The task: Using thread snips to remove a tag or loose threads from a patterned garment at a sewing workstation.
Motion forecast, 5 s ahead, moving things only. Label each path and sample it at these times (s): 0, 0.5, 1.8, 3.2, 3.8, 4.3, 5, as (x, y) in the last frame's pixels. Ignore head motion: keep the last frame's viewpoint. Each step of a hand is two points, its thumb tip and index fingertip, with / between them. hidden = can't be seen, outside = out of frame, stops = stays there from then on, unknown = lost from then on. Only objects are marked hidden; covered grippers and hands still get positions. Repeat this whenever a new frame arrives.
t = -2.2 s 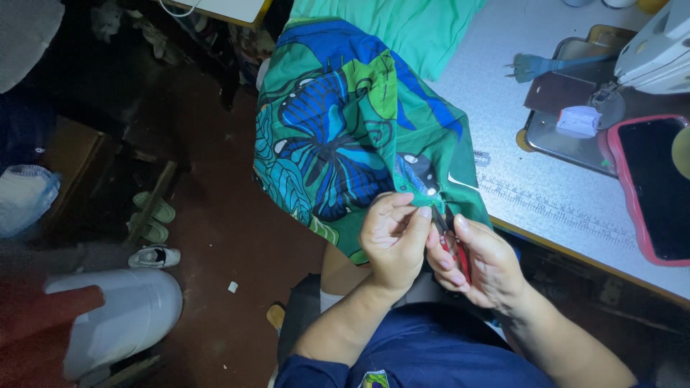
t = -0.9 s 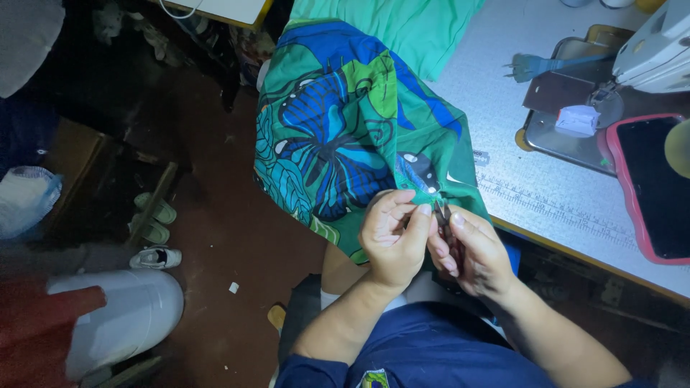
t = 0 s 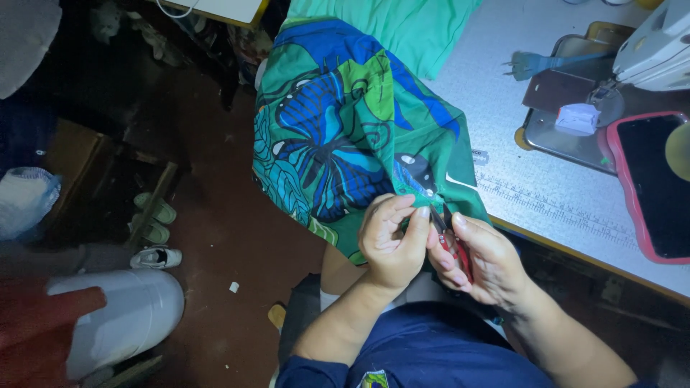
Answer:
red thread snips: (453, 244) (470, 228) (468, 241) (534, 163) (552, 166) stops
left hand: (425, 207)/(410, 199) (426, 209)/(412, 201) (422, 209)/(405, 197) (414, 207)/(401, 186) (399, 185)/(395, 164) (408, 186)/(400, 184) (403, 190)/(401, 195)
right hand: (454, 211)/(439, 250) (480, 205)/(446, 223) (475, 213)/(442, 235) (521, 169)/(540, 169) (411, 179)/(417, 175) (410, 179)/(420, 178) (412, 189)/(421, 184)

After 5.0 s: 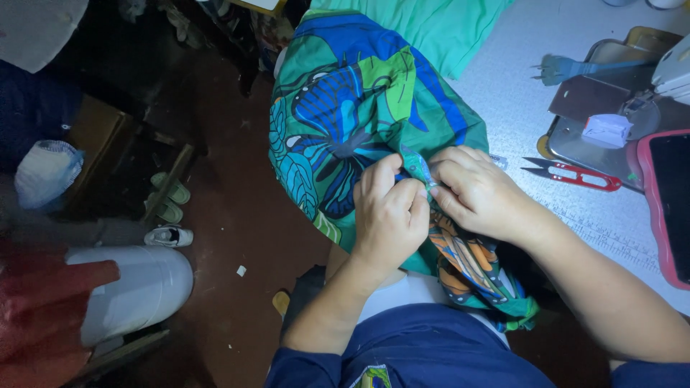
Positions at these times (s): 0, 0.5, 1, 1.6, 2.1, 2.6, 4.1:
small metal razor blade: (498, 162) (498, 162) (498, 162) (509, 197) (519, 226) (460, 223) (451, 213)
left hand: (419, 190)/(417, 195) (419, 192)/(417, 197) (416, 192)/(418, 195) (418, 207)/(420, 217) (417, 212)/(417, 224) (422, 216)/(429, 219) (428, 214)/(431, 222)
right hand: (429, 189)/(438, 185) (431, 191)/(441, 187) (435, 191)/(442, 185) (499, 173)/(499, 155) (527, 230)/(537, 237) (460, 226)/(456, 207) (450, 214)/(454, 229)

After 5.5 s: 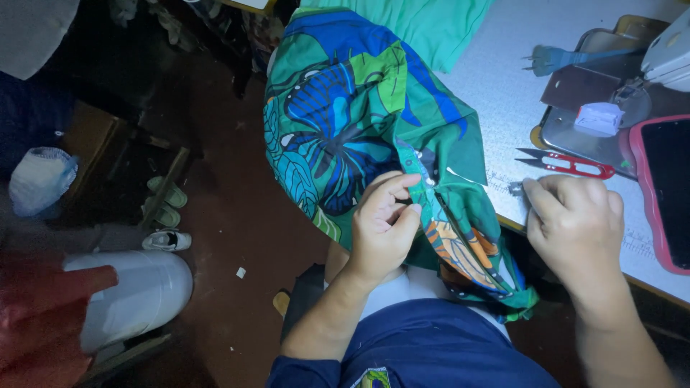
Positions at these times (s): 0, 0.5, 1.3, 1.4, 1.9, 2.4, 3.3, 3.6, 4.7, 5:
small metal razor blade: (519, 189) (526, 193) (526, 193) (526, 193) (526, 193) (528, 191) (436, 231) (432, 227) (427, 220) (427, 220)
left hand: (412, 205)/(416, 179) (409, 206)/(420, 181) (412, 201)/(411, 199) (413, 202)/(411, 202) (405, 201)/(409, 205) (404, 212)/(407, 220) (404, 225)/(409, 226) (405, 220)/(409, 225) stops
right hand: (544, 198)/(530, 189) (437, 202)/(429, 177) (421, 201)/(429, 196) (419, 204)/(430, 196) (414, 198)/(425, 196) (519, 230)/(530, 198) (429, 236)/(439, 240) (427, 232)/(439, 239) (418, 223)/(430, 232) (418, 221)/(429, 232)

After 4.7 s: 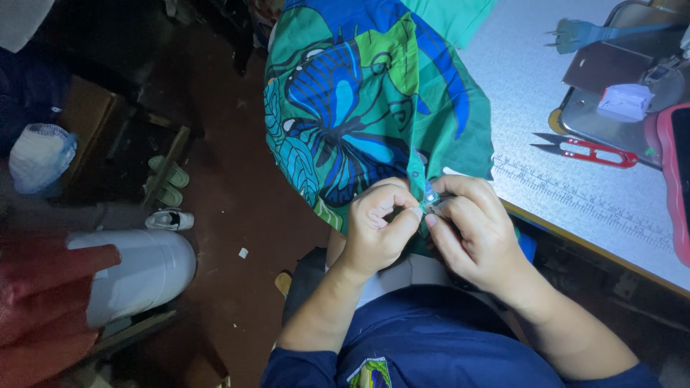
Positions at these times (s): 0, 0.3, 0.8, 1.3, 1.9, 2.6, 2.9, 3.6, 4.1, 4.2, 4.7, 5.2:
small metal razor blade: (437, 209) (437, 209) (440, 208) (439, 208) (440, 207) (452, 217) (458, 208) (444, 214) (436, 210) stops
right hand: (427, 212)/(439, 221) (427, 210)/(438, 221) (433, 208)/(443, 222) (433, 206)/(444, 222) (430, 206)/(445, 219) (445, 218)/(452, 234) (450, 206)/(459, 224) (435, 214)/(445, 227) (426, 209)/(438, 220) stops

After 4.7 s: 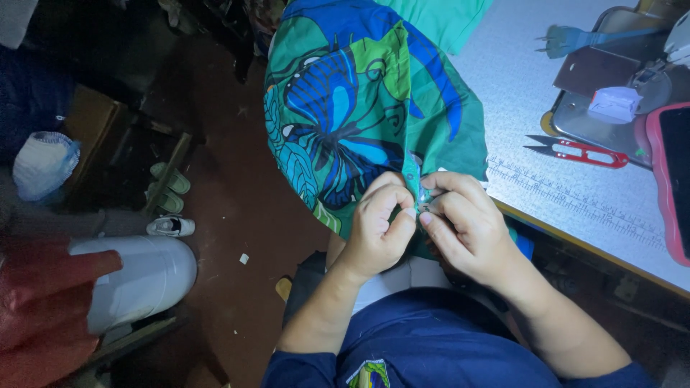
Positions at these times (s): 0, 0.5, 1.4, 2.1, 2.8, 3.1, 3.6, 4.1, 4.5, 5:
small metal razor blade: (430, 209) (429, 207) (447, 207) (445, 214) (435, 211) (432, 211) (431, 212) (435, 211) (431, 211) (443, 210)
right hand: (421, 208)/(434, 222) (419, 209)/(432, 219) (441, 208)/(447, 225) (438, 215)/(448, 230) (428, 212)/(442, 227) (424, 212)/(437, 224) (421, 211)/(434, 223) (427, 212)/(440, 224) (422, 211)/(437, 224) (434, 209)/(447, 226)

